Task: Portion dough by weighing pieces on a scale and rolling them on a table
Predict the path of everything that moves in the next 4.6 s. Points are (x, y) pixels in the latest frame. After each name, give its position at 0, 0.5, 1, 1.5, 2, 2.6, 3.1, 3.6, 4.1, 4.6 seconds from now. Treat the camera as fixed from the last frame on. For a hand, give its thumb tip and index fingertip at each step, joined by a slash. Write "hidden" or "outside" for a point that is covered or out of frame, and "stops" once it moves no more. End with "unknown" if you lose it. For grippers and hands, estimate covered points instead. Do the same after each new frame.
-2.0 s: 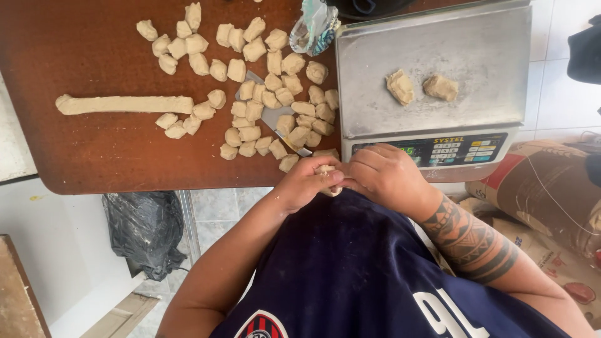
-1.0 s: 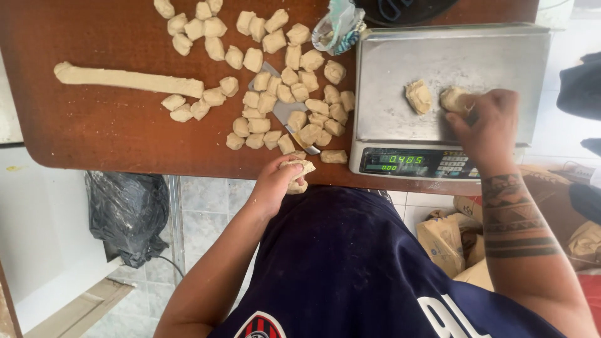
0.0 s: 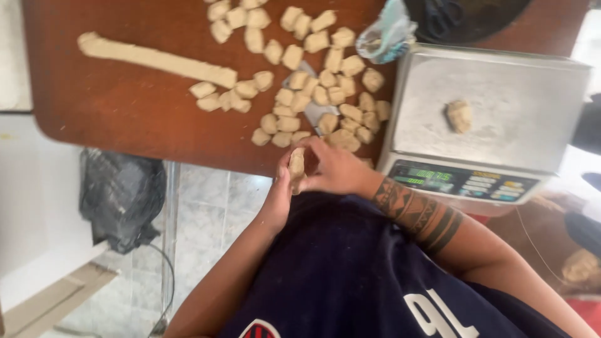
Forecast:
small dough piece: (458, 116) (458, 116) (425, 122) (237, 140) (203, 158) stops
dough lump: (297, 169) (355, 168) (340, 177) (322, 183) (373, 155) (343, 138) (371, 179) (371, 179) (401, 175) (413, 178)
left hand: (284, 161)/(297, 145) (359, 179)/(360, 144) (351, 197)/(348, 180) (334, 213)/(330, 192) (380, 180)/(373, 174) (369, 153)/(366, 161) (387, 164)/(392, 147) (388, 204)/(386, 184) (414, 196)/(407, 184) (424, 198)/(411, 194)
right hand: (293, 188)/(297, 143) (365, 170)/(370, 127) (421, 138)/(439, 120) (290, 138)/(276, 128) (371, 150)/(375, 133) (431, 210)/(409, 231) (393, 198)/(402, 167) (385, 187)/(390, 168) (425, 180)/(428, 159) (437, 165)/(437, 166)

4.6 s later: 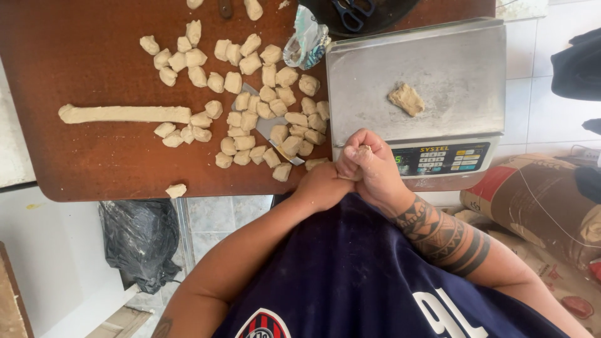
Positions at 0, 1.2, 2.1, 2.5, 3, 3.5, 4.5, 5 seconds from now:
small dough piece: (407, 99) (407, 99) (407, 99) (407, 99) (435, 83) (318, 164) (232, 124) hidden
dough lump: (352, 166) (317, 170) (308, 180) (372, 109) (381, 93) stops
left hand: (354, 184)/(350, 182) (327, 166)/(316, 159) (311, 169)/(293, 167) (273, 160)/(266, 149) (261, 173)/(266, 160) (254, 181)/(266, 180) (191, 180)/(199, 179) (165, 192)/(170, 189)
right hand: (346, 150)/(349, 151) (313, 185)/(314, 154) (313, 193)/(309, 193) (358, 119)/(370, 99) (433, 98)/(446, 89) (316, 179)/(314, 153) (224, 114)/(237, 105) (264, 83)/(264, 63)

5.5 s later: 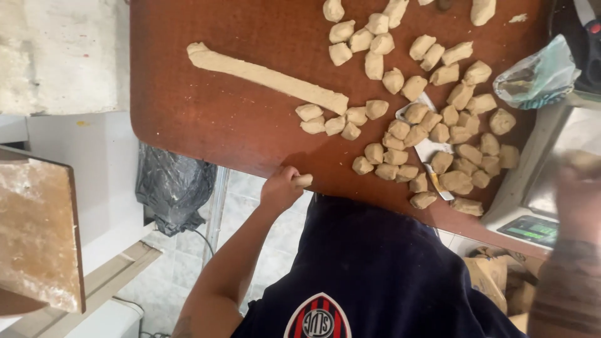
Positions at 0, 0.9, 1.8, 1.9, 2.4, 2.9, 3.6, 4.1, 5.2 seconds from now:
long dough strip: (269, 78) (269, 78) (269, 78) (269, 78) (252, 73) (253, 65) (309, 81) (523, 200) (497, 234)
small dough piece: (301, 180) (337, 170) stops
dough lump: (582, 163) (363, 77) stops
left hand: (301, 187)/(296, 180) (277, 132)/(279, 119) (342, 120)/(349, 97) (340, 123)/(346, 100) (313, 79)/(309, 63) (304, 65)/(293, 19) (263, 87)/(263, 77) (405, 228)/(413, 204) (546, 287)/(536, 250)
right hand: (550, 162)/(569, 173) (358, 143)/(361, 127) (381, 137)/(384, 126) (382, 136)/(384, 125) (342, 104)/(344, 94) (303, 57)/(300, 47) (349, 67)/(350, 12) outside outside/(582, 262)

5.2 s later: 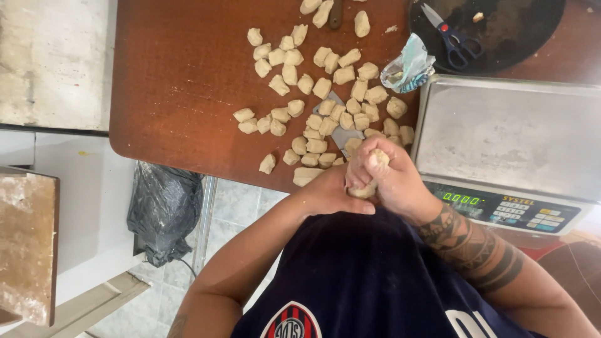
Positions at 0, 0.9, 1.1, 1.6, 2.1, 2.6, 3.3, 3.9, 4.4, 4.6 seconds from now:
long dough strip: (364, 183) (346, 180) (343, 180) (340, 189) (338, 197) (312, 191) (335, 164) (319, 171) (306, 176) (317, 186)
small dough piece: hidden hidden (433, 184) (512, 131) (512, 131) (442, 139) (221, 84) stops
left hand: (375, 206)/(372, 180) (366, 190)/(360, 186) (358, 197)/(353, 202) (362, 203)/(358, 177) (357, 218)/(357, 178) (316, 201)/(322, 188) (318, 185)/(319, 134) (357, 186)/(351, 184) (315, 176)/(317, 175) (316, 192)/(334, 167)
right hand: (364, 156)/(362, 162) (360, 204)/(372, 215) (408, 184)/(421, 178) (344, 214)/(354, 174) (371, 194)/(367, 172) (436, 150)/(455, 149) (321, 178)/(330, 163) (336, 182)/(344, 180) (428, 149)/(450, 133) (323, 203)/(336, 163)

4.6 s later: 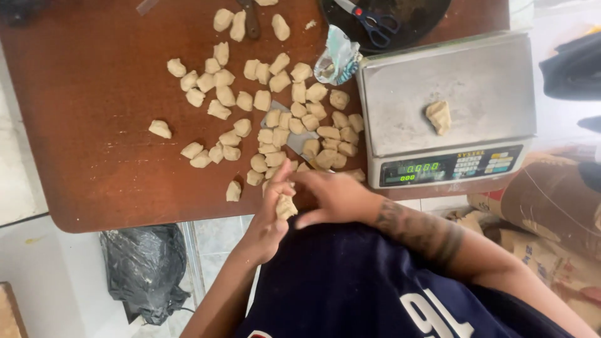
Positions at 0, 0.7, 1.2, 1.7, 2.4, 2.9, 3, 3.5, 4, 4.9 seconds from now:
long dough strip: (285, 206) (266, 189) (271, 187) (288, 184) (264, 187) (255, 191) (256, 191) (263, 194) (276, 188) hidden
small dough piece: (438, 116) (438, 116) (392, 133) (309, 183) (435, 101) (435, 101) (435, 101) (420, 112) (171, 106) (171, 106)
left hand: (281, 225)/(294, 186) (288, 196)/(283, 191) (299, 192)/(295, 184) (308, 179)/(295, 176) (276, 185)/(273, 177) (277, 191)/(274, 199) (278, 193)/(279, 204) (283, 195)/(280, 204) (253, 205)/(253, 160) (310, 191)/(301, 195)
right hand: (297, 220)/(298, 177) (298, 177)/(298, 148) (381, 147)/(401, 127) (311, 201)/(308, 185) (488, 94)/(500, 81) (476, 101)/(486, 89) (472, 104)/(480, 87) (409, 120)/(422, 109) (277, 210)/(272, 172) (276, 201)/(284, 204)

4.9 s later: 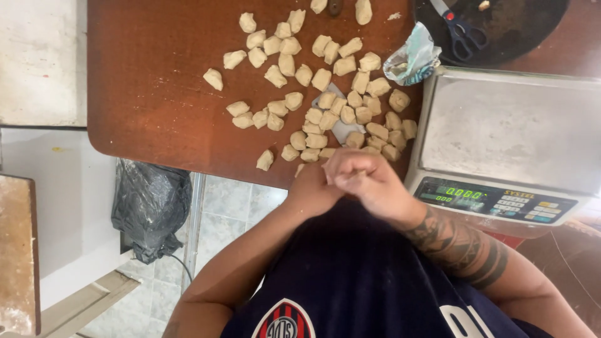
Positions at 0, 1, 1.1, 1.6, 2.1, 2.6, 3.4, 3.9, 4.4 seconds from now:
long dough strip: hidden (330, 184) (318, 183) (296, 183) (263, 183) (291, 192) (315, 169) (360, 177) (324, 181)
small dough piece: hidden (489, 137) (489, 137) (489, 137) (538, 130) (386, 149) (228, 98) stops
left hand: (353, 183)/(341, 185) (318, 193)/(330, 145) (317, 204)/(321, 140) (296, 198)/(293, 174) (258, 198)/(256, 166) (290, 209)/(285, 176) (320, 186)/(317, 163) (362, 197)/(358, 193) (341, 189)/(340, 189)
right hand: (332, 181)/(336, 187) (317, 201)/(325, 170) (318, 197)/(322, 172) (400, 149)/(425, 128) (530, 126)/(553, 132) (385, 164)/(383, 155) (313, 181)/(301, 155) (364, 159)/(363, 161) (430, 151)/(470, 129)

